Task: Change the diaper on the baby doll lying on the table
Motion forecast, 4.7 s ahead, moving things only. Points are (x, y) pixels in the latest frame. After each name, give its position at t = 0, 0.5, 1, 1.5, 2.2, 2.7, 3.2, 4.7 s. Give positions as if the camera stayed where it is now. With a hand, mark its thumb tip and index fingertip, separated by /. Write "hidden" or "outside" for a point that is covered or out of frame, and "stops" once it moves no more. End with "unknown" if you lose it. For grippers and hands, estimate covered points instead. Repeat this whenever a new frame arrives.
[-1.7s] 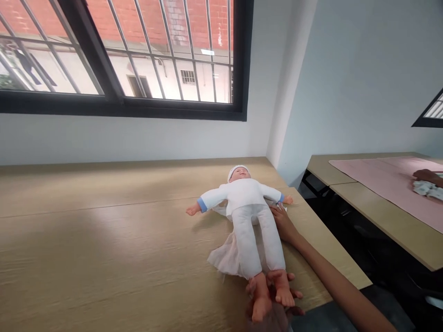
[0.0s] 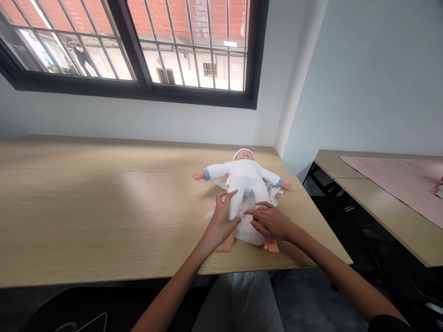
white diaper with colorful waistband: (248, 208) (248, 208) (248, 208) (246, 206) (242, 197) (246, 196) (247, 182) (245, 182)
left hand: (237, 217)/(237, 191) (234, 219)/(239, 196) (233, 216)/(242, 191) (232, 219)/(241, 193) (225, 220)/(238, 193) (236, 216)/(236, 193) (239, 177)/(242, 177) unknown
right hand: (252, 221)/(243, 215) (265, 218)/(259, 218) (267, 215)/(259, 215) (271, 223)/(257, 214) (273, 198)/(268, 202) (273, 198)/(270, 206) (265, 173)/(263, 172) (270, 171)/(268, 170)

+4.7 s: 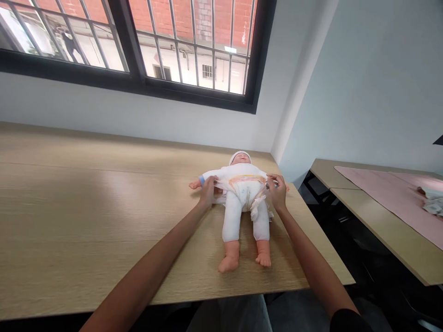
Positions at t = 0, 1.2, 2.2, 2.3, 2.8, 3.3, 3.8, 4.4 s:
right hand: (270, 179)/(268, 177) (272, 180)/(279, 176) (272, 181)/(279, 175) (273, 181)/(279, 176) (266, 182)/(267, 176) (261, 182)/(261, 180) (261, 182)/(262, 180) (271, 188)/(272, 188)

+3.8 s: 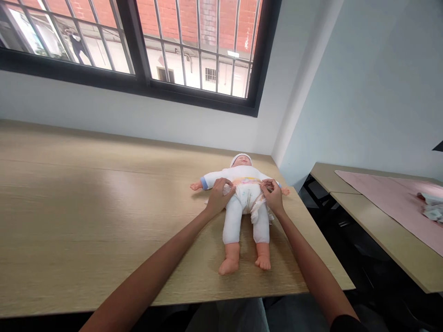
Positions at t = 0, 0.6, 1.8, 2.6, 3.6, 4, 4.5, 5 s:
left hand: (233, 187)/(232, 188) (228, 181)/(229, 182) (267, 200)/(268, 200) (266, 192)/(265, 191) (273, 196)/(270, 193) (270, 193)/(269, 193) (270, 193)/(269, 192) (274, 194)/(272, 190)
right hand: (262, 185)/(263, 183) (271, 191)/(272, 192) (272, 195)/(273, 190) (277, 195)/(276, 184) (275, 192)/(275, 182) (276, 192)/(275, 182) stops

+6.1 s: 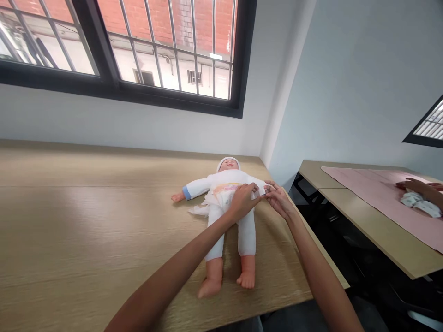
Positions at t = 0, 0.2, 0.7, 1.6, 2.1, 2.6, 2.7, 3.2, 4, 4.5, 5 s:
left hand: (261, 196)/(259, 193) (261, 195)/(259, 193) (260, 195)/(258, 193) (260, 195)/(258, 192) (260, 196)/(258, 193) (259, 193)/(259, 194) (258, 193)/(258, 197) (256, 191)/(257, 187) (260, 211)/(254, 197) (267, 212)/(258, 195) (266, 218)/(258, 204)
right hand: (266, 195)/(266, 183) (263, 195)/(263, 189) (262, 195)/(261, 190) (264, 192)/(262, 190) (261, 194)/(261, 194) (262, 192)/(261, 196) (263, 191)/(263, 195) (260, 193)/(259, 194) (262, 184)/(265, 186) (263, 185)/(266, 188) (267, 185)/(271, 189)

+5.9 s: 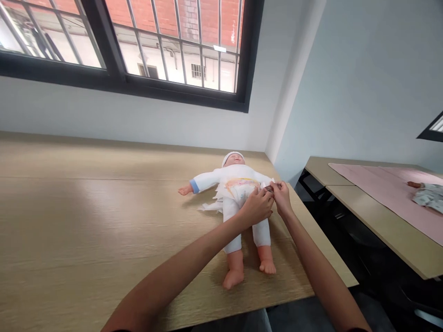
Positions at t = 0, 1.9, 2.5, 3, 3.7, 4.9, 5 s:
white diaper with colorful waistband: (239, 192) (245, 196) (243, 195) (243, 195) (249, 190) (240, 191) (239, 191)
left hand: (271, 209)/(271, 202) (239, 185)/(239, 189) unknown
right hand: (271, 181)/(275, 184) (264, 183)/(255, 185) (267, 180)/(257, 185) (266, 181)/(258, 186) (218, 196)/(219, 190) (238, 185)/(238, 179) (237, 186)/(238, 180)

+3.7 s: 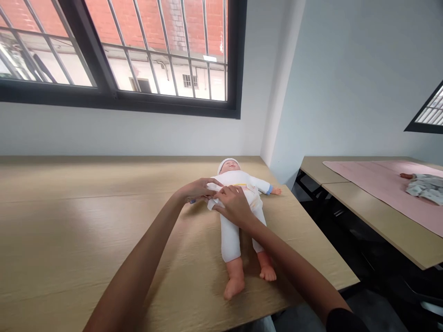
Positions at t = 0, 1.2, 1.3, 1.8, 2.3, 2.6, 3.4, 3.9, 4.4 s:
white diaper with colorful waistband: (244, 196) (235, 198) (235, 198) (235, 198) (235, 200) (236, 201) (236, 202) (241, 202) (242, 203)
left hand: (219, 197)/(222, 189) (219, 192)/(220, 193) (220, 191)/(222, 191) (230, 191)/(229, 190) (234, 190)/(230, 189) (235, 190)/(231, 189) (235, 188)/(231, 188) (238, 189)/(235, 191) (238, 189)/(236, 195)
right hand: (214, 206)/(215, 199) (233, 192)/(233, 186) (232, 194)/(233, 187) (231, 195)/(233, 188) (232, 194)/(233, 185) (231, 195)/(235, 186) (231, 194)/(237, 187) (261, 185)/(260, 186) (253, 191)/(252, 189)

